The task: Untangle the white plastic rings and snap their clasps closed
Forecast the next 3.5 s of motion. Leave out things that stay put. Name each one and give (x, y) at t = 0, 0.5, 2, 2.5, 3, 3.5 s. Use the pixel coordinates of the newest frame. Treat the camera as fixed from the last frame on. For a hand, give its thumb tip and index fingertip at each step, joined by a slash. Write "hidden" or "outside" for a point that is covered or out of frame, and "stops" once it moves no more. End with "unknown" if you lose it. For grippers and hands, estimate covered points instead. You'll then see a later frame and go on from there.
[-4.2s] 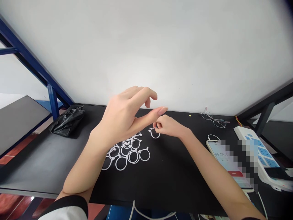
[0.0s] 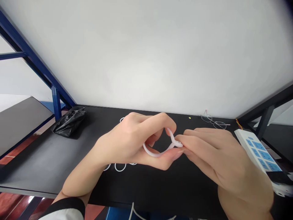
white plastic ring with clasp: (159, 142) (123, 94) hidden hidden hidden hidden
pile of white plastic rings: (127, 163) (127, 163) (134, 142) (153, 141) (154, 141) (152, 137)
white plastic ring with clasp: (120, 166) (120, 166) (120, 166) (120, 166) (131, 156) (140, 146)
left hand: (175, 143)/(166, 137) (139, 87)/(136, 96) (134, 140)/(134, 123) (148, 141)/(147, 124) (148, 158)/(148, 134) (141, 145)/(137, 139)
right hand: (182, 143)/(179, 152) (159, 131)/(161, 128) (130, 153)/(130, 132) (159, 135)/(157, 125) (166, 131)/(166, 124) (151, 146)/(146, 140)

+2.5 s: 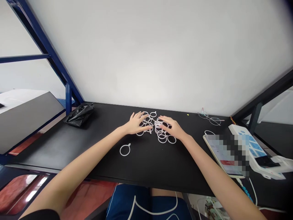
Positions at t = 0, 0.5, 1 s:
white plastic ring with clasp: (125, 150) (135, 142) (143, 135)
left hand: (151, 130)/(150, 117) (150, 144)/(150, 124) (144, 133)/(141, 129)
right hand: (160, 125)/(159, 117) (166, 122)/(166, 116) (154, 133)/(149, 129)

